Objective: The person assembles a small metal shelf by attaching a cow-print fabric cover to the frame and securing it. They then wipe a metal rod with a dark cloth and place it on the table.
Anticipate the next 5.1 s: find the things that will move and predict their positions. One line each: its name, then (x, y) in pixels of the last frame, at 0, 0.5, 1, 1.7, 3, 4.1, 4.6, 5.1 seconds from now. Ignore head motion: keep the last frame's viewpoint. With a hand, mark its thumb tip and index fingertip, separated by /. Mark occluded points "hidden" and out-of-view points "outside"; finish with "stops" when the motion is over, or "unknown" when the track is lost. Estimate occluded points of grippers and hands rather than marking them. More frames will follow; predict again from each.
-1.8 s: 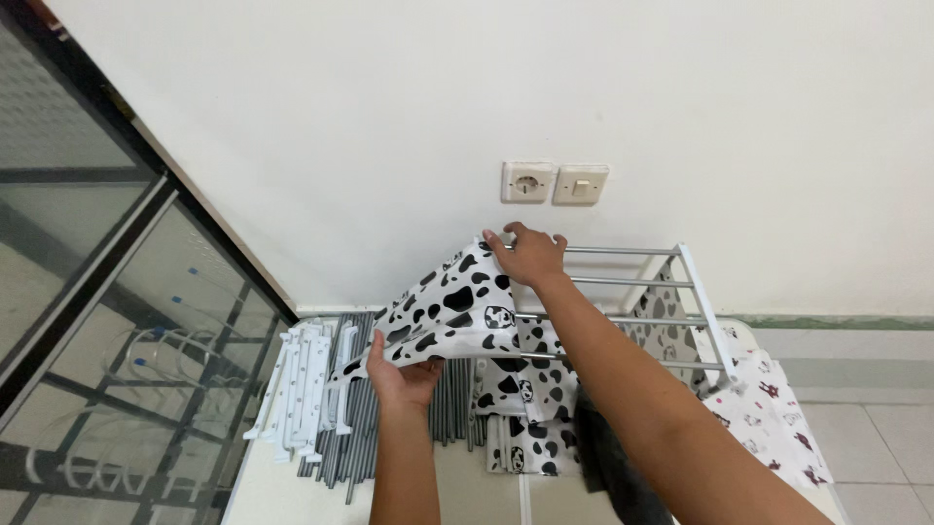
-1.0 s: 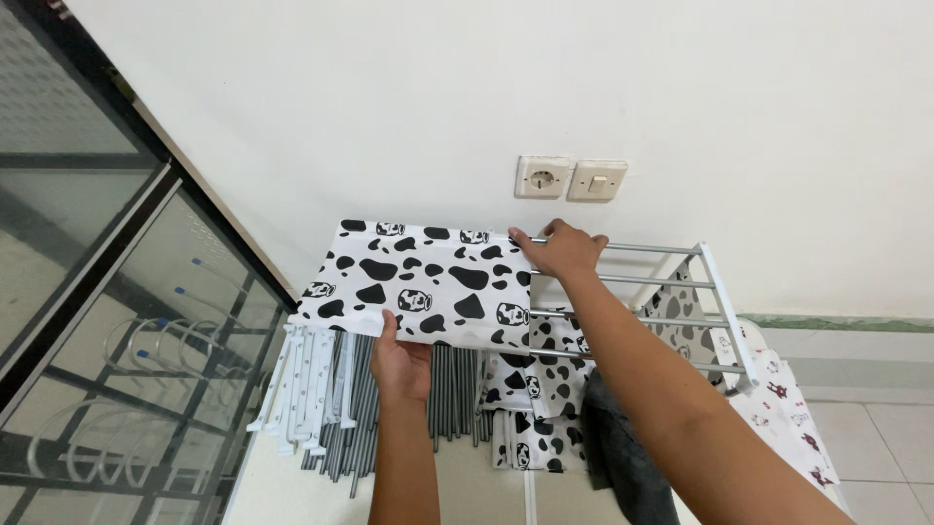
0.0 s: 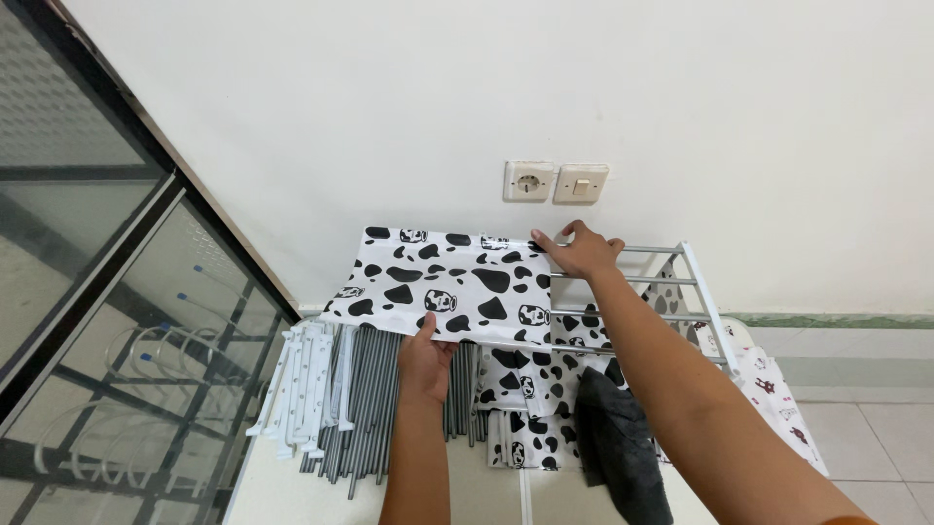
cow-print fabric shelf cover: (447, 283) (457, 282) (465, 284) (529, 292) (565, 288) (595, 297) stops
small metal shelf frame with white brackets: (606, 315) (606, 315) (598, 315) (578, 316) (579, 314) (595, 321) (593, 330) (593, 335)
left hand: (428, 314)/(438, 307) (448, 316)/(449, 314) (586, 298)/(559, 291) (635, 304)/(633, 302) (653, 278)/(650, 276) (462, 317)/(456, 307) (464, 333)/(480, 344) (461, 337)/(477, 338)
right hand: (534, 239)/(567, 236) (548, 241)/(571, 226) (661, 257)/(697, 245) (691, 251)/(679, 249) (716, 246)/(680, 247) (557, 351)/(554, 373) (495, 337)/(487, 350) (494, 343)/(487, 349)

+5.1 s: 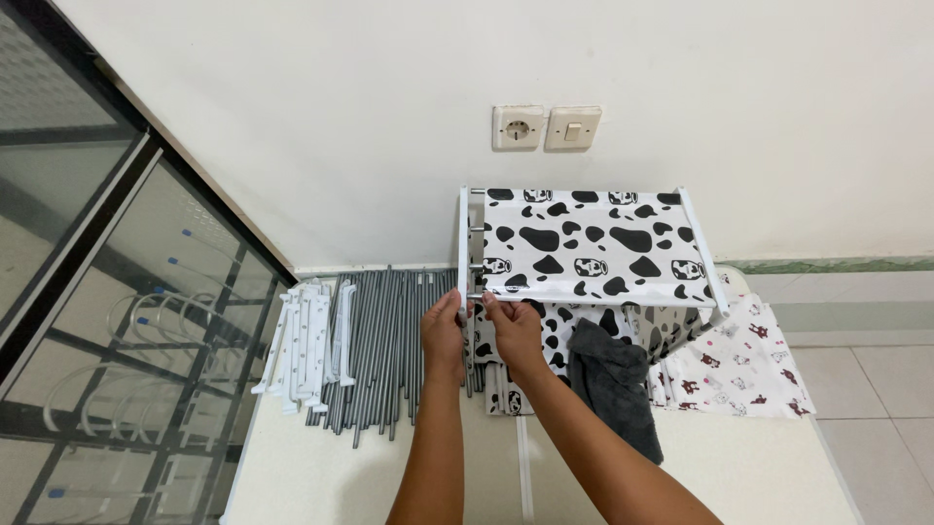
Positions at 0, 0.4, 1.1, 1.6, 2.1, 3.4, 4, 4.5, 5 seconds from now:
left hand: (454, 291)/(471, 292) (452, 290)/(468, 290) (451, 289)/(467, 288) (451, 288)/(467, 288) (451, 281)/(459, 282) (453, 253)/(468, 261) (457, 250)/(467, 272) (454, 250)/(467, 271) (463, 309)/(462, 282)
right hand: (488, 296)/(482, 303) (485, 297)/(479, 309) (484, 296)/(477, 303) (480, 297)/(473, 308) (488, 325)/(484, 317) (487, 286)/(487, 279) (480, 285)/(466, 293) (475, 292)/(472, 305) (472, 301)/(474, 293)

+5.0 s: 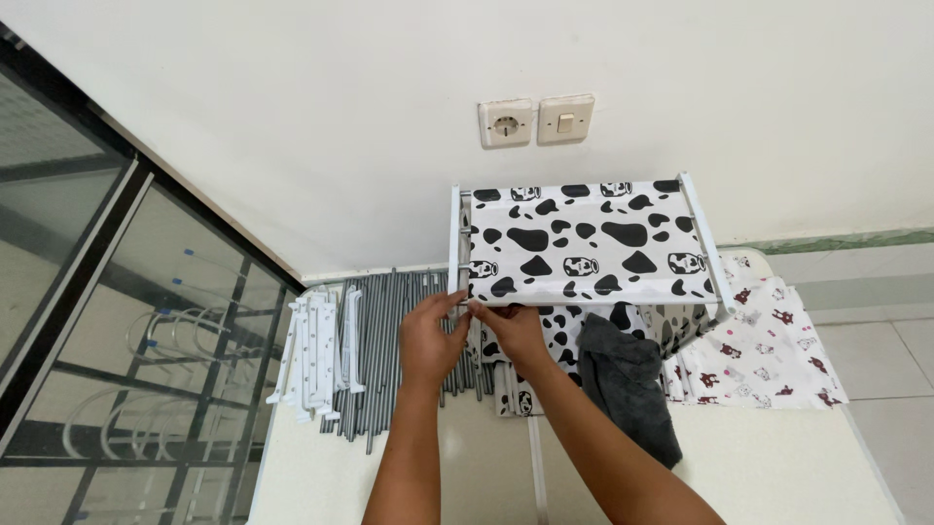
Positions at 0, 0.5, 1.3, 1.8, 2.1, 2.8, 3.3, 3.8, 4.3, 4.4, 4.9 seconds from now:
left hand: (465, 317)/(462, 290) (463, 309)/(460, 299) (466, 309)/(453, 285) (460, 247)/(451, 232) (460, 248)/(453, 237) (459, 248)/(456, 237) (471, 227)/(452, 212) (471, 226)/(458, 212) (465, 226)/(457, 216) (463, 224)/(460, 215) (462, 224)/(455, 202)
right hand: (475, 308)/(477, 300) (489, 292)/(488, 280) (482, 291)/(481, 278) (502, 282)/(500, 272) (496, 271)/(495, 259) (489, 276)/(489, 262) (522, 277)/(517, 282) (473, 196)/(473, 196) (473, 197)/(475, 199) (471, 197)/(474, 198) (678, 183)/(683, 179)

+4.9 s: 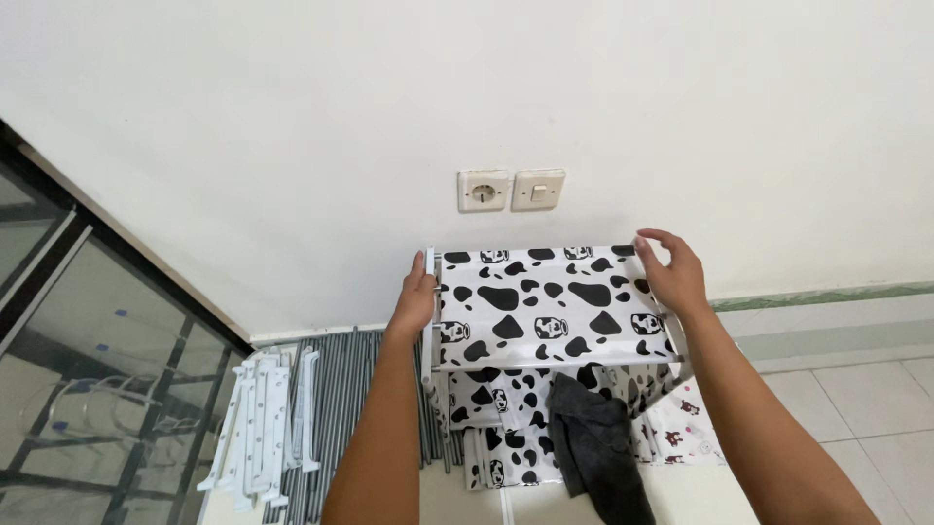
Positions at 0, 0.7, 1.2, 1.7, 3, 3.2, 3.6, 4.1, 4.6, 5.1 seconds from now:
left hand: (428, 276)/(420, 253) (416, 253)/(430, 248) (418, 266)/(441, 270) (405, 281)/(433, 270) (443, 260)/(434, 253) (451, 260)/(439, 253) (448, 262)/(437, 254) (447, 260)/(437, 252) (447, 257)/(438, 247) (448, 259)/(436, 265)
right hand: (638, 242)/(640, 238) (659, 245)/(642, 243) (653, 256)/(643, 246) (658, 261)/(644, 250) (646, 249)/(641, 240) (622, 262)/(643, 241) (624, 266)/(642, 242) (625, 262)/(641, 239) (628, 262)/(643, 239) (626, 253)/(649, 241)

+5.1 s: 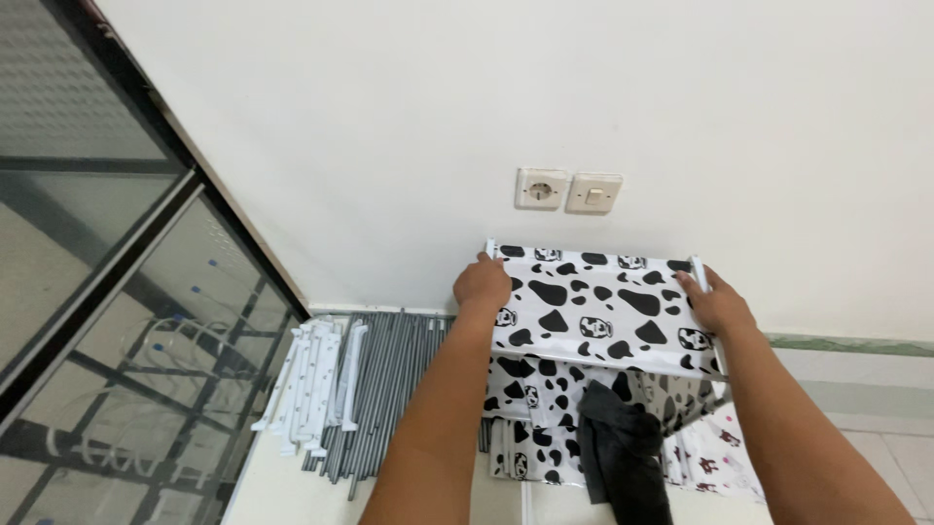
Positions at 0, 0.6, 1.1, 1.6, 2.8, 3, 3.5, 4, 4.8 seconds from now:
cow-print fabric shelf cover: (598, 308) (596, 313) (592, 309) (591, 310) (588, 313) (586, 310) (592, 304) (588, 306) (668, 281)
small metal shelf frame with white brackets: (595, 346) (593, 351) (590, 348) (589, 349) (586, 352) (585, 349) (589, 342) (587, 343) (671, 334)
left hand: (497, 257)/(485, 262) (497, 268)/(487, 276) (496, 265)/(485, 276) (491, 264)/(485, 276) (487, 261)/(482, 252) (486, 261)/(480, 258) (468, 290)/(483, 302) (487, 302)/(487, 303) (547, 291)/(536, 284)
right hand: (676, 273)/(702, 265) (692, 279)/(705, 280) (687, 275)/(700, 278) (692, 276)/(699, 290) (699, 281)/(689, 280) (693, 279)/(690, 276) (728, 291)/(695, 287) (727, 292)/(688, 283) (883, 258)/(781, 248)

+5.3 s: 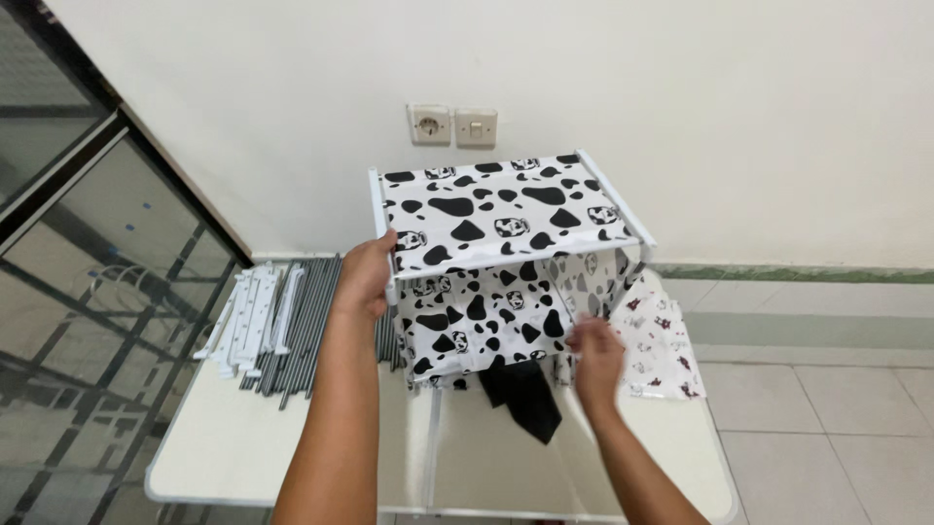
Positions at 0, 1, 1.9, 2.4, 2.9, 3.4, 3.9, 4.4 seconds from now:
cow-print fabric shelf cover: (501, 210) (522, 192) (517, 168) (529, 168) (660, 194) outside outside (851, 387)
small metal shelf frame with white brackets: (506, 261) (521, 243) (519, 215) (531, 223) (653, 247) (914, 278) outside (854, 411)
folded spare cow-print fabric sheet: (460, 343) (513, 389) hidden hidden hidden (465, 274) stops
left hand: (388, 225)/(401, 233) (413, 209)/(423, 222) (395, 186)/(404, 191) (412, 185)/(426, 192) (541, 200)/(552, 211) (790, 225)/(789, 241) outside (792, 398)/(774, 384)
right hand: (585, 318)/(572, 326) (534, 438)/(517, 421) (497, 290)/(502, 268) (596, 321)/(599, 318) (883, 221)/(806, 217) outside outside outside/(930, 427)

